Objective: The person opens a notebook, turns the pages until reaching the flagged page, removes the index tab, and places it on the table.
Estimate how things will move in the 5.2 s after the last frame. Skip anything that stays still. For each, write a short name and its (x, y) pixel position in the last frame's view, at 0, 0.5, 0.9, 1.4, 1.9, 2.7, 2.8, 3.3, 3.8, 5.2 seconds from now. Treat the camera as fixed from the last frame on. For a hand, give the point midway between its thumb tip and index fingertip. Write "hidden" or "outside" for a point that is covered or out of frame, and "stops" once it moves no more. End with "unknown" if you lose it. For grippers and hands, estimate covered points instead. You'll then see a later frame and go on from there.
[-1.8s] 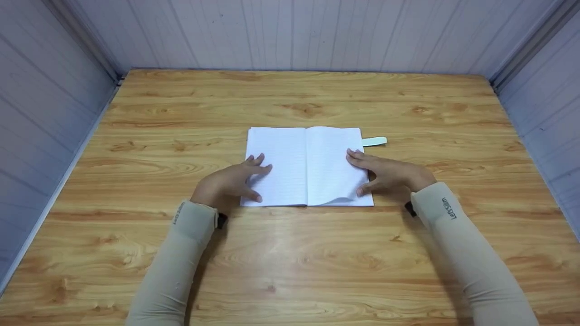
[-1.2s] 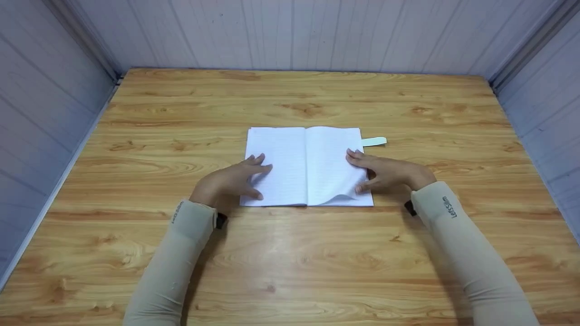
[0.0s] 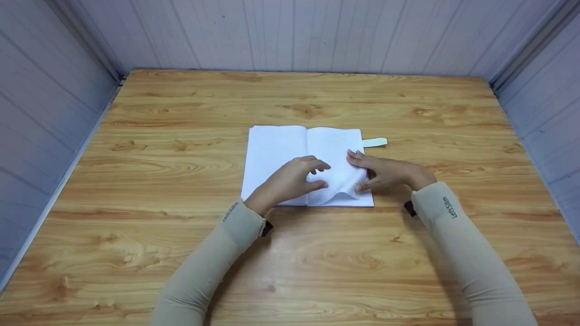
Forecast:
left hand: (325, 176) (338, 184) (345, 190) (342, 187) (340, 184) (330, 164) (328, 161) (312, 148) (293, 148) (275, 168)

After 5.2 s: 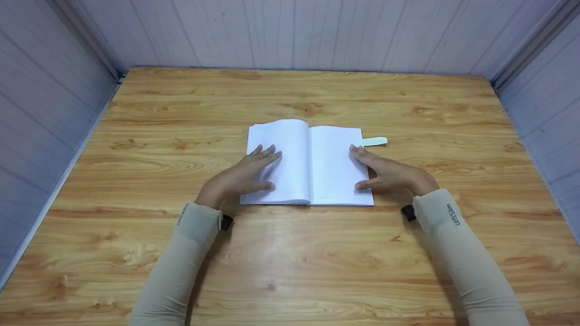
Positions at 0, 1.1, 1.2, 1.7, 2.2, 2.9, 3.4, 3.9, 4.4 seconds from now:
left hand: (275, 167) (263, 177) stops

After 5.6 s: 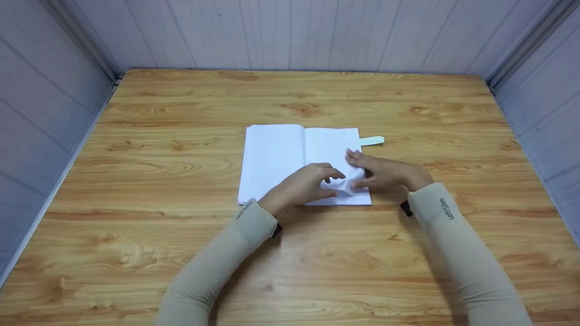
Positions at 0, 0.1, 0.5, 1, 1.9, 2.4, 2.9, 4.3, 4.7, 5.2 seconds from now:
left hand: (339, 185) (340, 186) (344, 188) (340, 185) (336, 171) (331, 159) (316, 148) (279, 144) (279, 145) (274, 159)
right hand: (345, 169) (346, 169) (345, 169) (346, 169) (352, 157) (357, 149) (354, 151) (351, 167) unknown

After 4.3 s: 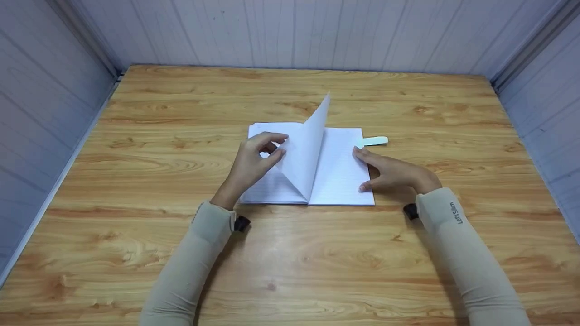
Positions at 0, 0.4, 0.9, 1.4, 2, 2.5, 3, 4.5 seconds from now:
left hand: (283, 143) (282, 144) (277, 158) (275, 174) unknown

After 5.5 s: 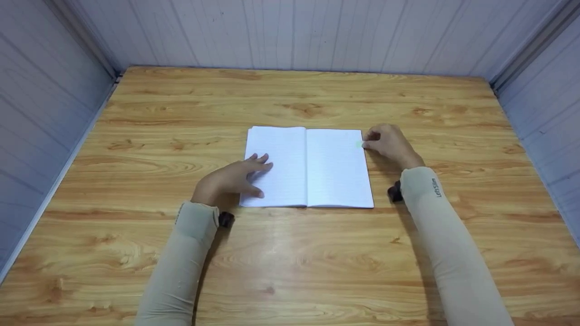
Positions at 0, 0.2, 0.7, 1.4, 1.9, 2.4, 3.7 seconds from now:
pale green index tab: (362, 143) (362, 143) (362, 143) (379, 139) (392, 142) (393, 143) (387, 144)
right hand: (361, 142) (361, 142) (361, 141) (375, 136) (388, 139) (389, 139) (385, 142)

